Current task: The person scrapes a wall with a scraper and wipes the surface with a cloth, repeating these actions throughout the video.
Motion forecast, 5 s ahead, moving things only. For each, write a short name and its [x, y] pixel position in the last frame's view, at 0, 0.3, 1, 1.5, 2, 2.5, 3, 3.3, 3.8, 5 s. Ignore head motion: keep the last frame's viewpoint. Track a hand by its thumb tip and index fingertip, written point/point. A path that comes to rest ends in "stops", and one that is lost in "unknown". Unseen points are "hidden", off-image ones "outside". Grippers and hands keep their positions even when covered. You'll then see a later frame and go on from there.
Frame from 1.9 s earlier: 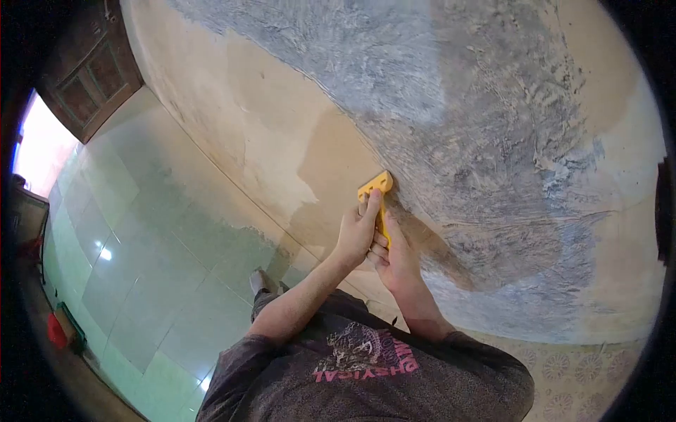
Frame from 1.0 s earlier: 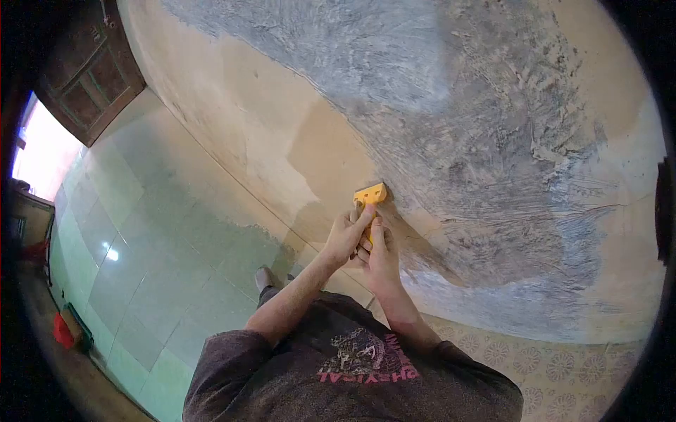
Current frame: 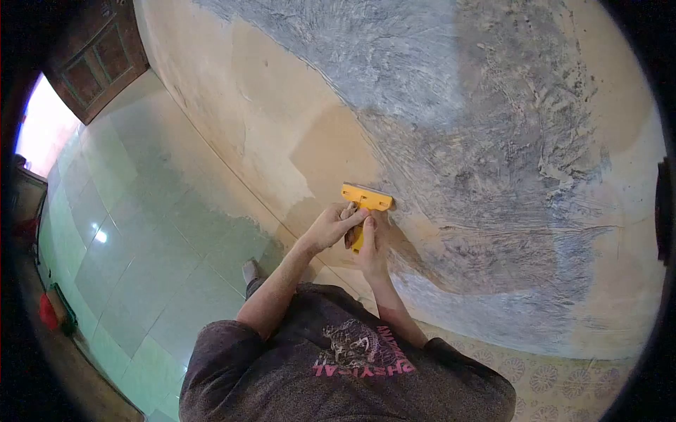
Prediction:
yellow scraper: [365, 205] [358, 211] [359, 208] [357, 199] [341, 161] [357, 216] [363, 206] [357, 192] [356, 182] [333, 137]
left hand: [367, 207]/[363, 223] [357, 209]/[355, 227] [359, 205]/[360, 220] [356, 197]/[358, 217] [334, 154]/[344, 178] [353, 216]/[349, 238] [358, 202]/[355, 227] [353, 189]/[352, 213] [348, 181]/[360, 204] [323, 138]/[337, 165]
right hand: [367, 218]/[353, 220] [352, 223]/[352, 220] [352, 220]/[358, 213] [350, 210]/[357, 203] [337, 178]/[343, 178] [362, 236]/[345, 239] [358, 222]/[346, 226] [350, 210]/[341, 216] [360, 202]/[353, 204] [336, 158]/[326, 166]

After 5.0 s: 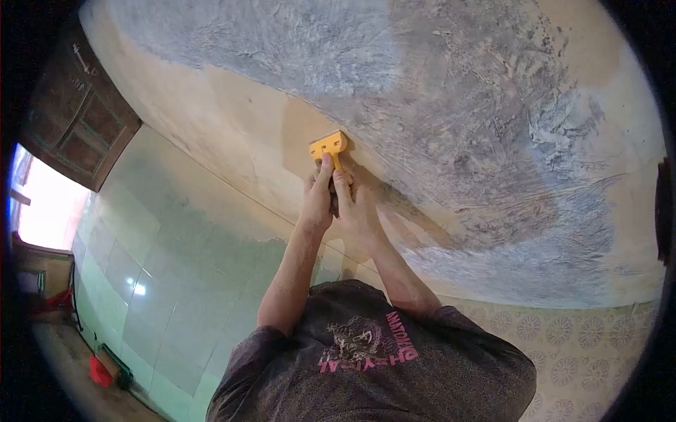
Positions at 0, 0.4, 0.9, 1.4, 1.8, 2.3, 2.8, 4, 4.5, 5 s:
yellow scraper: [331, 152] [375, 205] [378, 196] [377, 194] [357, 173] [399, 224] [402, 221] [372, 199] [337, 158] [326, 164]
left hand: [322, 156]/[342, 176] [370, 205]/[375, 229] [374, 198]/[378, 222] [371, 195]/[376, 220] [348, 176]/[359, 192] [395, 226]/[392, 251] [402, 221]/[404, 245] [374, 200]/[376, 220] [337, 160]/[344, 182] [326, 165]/[334, 184]
right hand: [338, 172]/[332, 180] [387, 217]/[374, 235] [389, 208]/[381, 226] [385, 208]/[378, 228] [369, 189]/[362, 212] [409, 235]/[397, 254] [410, 230]/[401, 249] [382, 211]/[371, 234] [350, 167]/[341, 187] [341, 174]/[337, 198]

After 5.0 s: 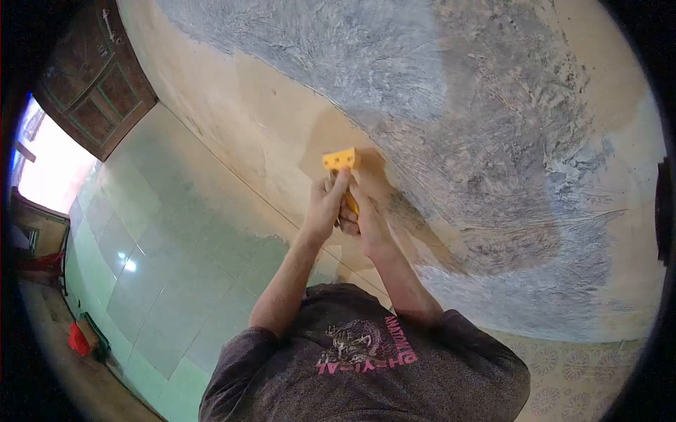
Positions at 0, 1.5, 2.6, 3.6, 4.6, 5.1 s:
yellow scraper: [342, 167] [384, 200] [387, 221] [347, 159] [378, 219] [390, 215]
left hand: [342, 168]/[347, 188] [390, 203]/[382, 216] [373, 238]/[381, 246] [336, 177]/[348, 183] [367, 240]/[376, 241] [383, 236]/[388, 231]
right hand: [356, 179]/[349, 202] [391, 214]/[368, 218] [384, 225]/[372, 232] [333, 157]/[339, 184] [372, 221]/[358, 232] [384, 209]/[376, 235]

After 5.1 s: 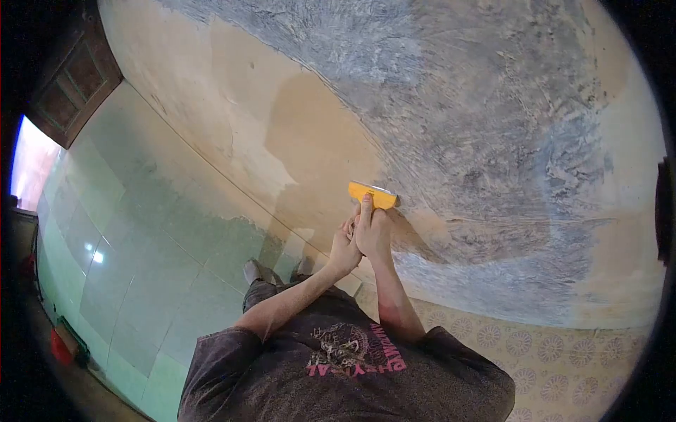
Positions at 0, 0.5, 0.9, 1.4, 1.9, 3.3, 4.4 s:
yellow scraper: [372, 202] [372, 201] [371, 201] [356, 170] [325, 149] [370, 208] [323, 256]
left hand: [363, 222]/[367, 217] [366, 228]/[370, 223] [367, 225]/[369, 226] [350, 203]/[352, 202] [317, 178]/[323, 176] [349, 227]/[348, 219] [320, 260]/[316, 264]
right hand: [367, 196]/[358, 223] [365, 195]/[358, 223] [365, 197]/[359, 219] [348, 168]/[343, 190] [313, 146]/[313, 176] [375, 201]/[356, 219] [320, 272]/[320, 269]

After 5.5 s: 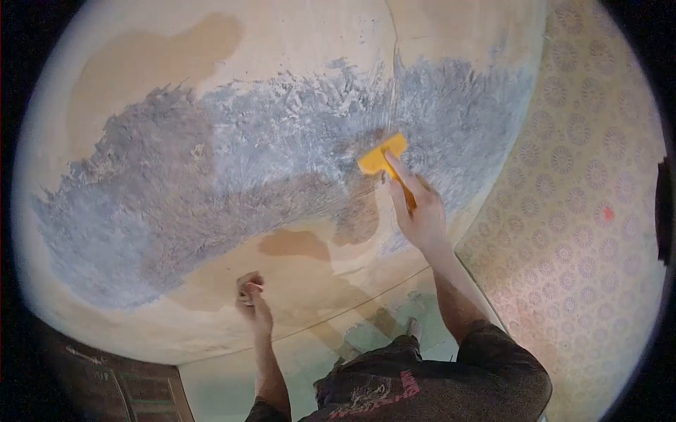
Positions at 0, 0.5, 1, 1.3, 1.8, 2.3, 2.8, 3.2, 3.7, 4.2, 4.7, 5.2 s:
yellow scraper: [388, 161] [390, 95] [390, 81] [387, 66] [390, 85] [393, 84] [395, 89] [390, 72] [379, 80] [390, 65] [406, 94] [407, 109]
small whitish cloth wad: [251, 288] [190, 268] [193, 269] [193, 269] [168, 217] [143, 114] [199, 92] [227, 90] [264, 98] stops
left hand: [251, 282]/[259, 277] [190, 250]/[180, 228] [188, 253]/[185, 229] [185, 254]/[184, 232] [137, 230]/[138, 193] [152, 84]/[151, 54] [202, 80]/[199, 39] [243, 81]/[231, 36] [265, 99]/[261, 53] [265, 100]/[261, 55] [265, 97]/[263, 59] unknown
right hand: [397, 183]/[394, 154] [391, 127]/[384, 96] [397, 113]/[389, 82] [392, 101]/[384, 67] [391, 118]/[385, 86] [394, 115]/[390, 80] [392, 117]/[387, 84] [390, 106]/[384, 71] [383, 105]/[373, 71] [389, 94]/[383, 59] [413, 117]/[411, 91] [410, 129]/[404, 109]

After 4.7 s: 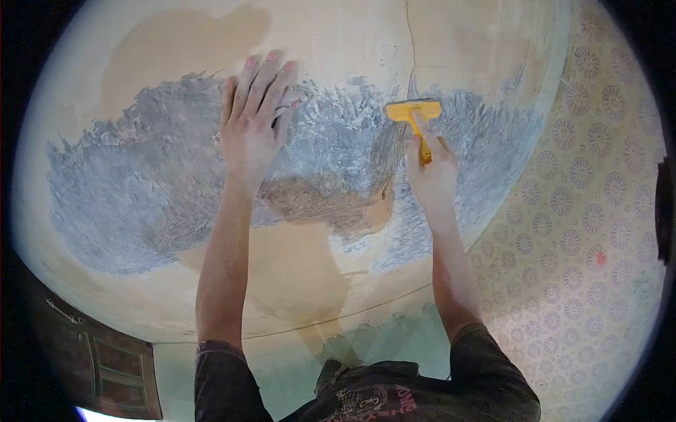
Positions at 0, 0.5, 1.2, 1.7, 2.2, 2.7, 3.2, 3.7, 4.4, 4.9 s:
yellow scraper: [415, 118] [414, 131] [409, 127] [411, 107] [407, 93] [398, 77] [380, 111] [380, 97] [382, 141] [390, 111]
small whitish cloth wad: [285, 104] [286, 104] [286, 103] [286, 107] [287, 106] [288, 106] [291, 106] [281, 187] stops
right hand: [418, 140]/[419, 115] [414, 151]/[412, 131] [407, 146]/[406, 124] [411, 129]/[408, 105] [405, 120]/[403, 93] [397, 102]/[391, 72] [378, 137]/[371, 110] [377, 128]/[372, 96] [377, 168]/[376, 139] [380, 133]/[389, 110]

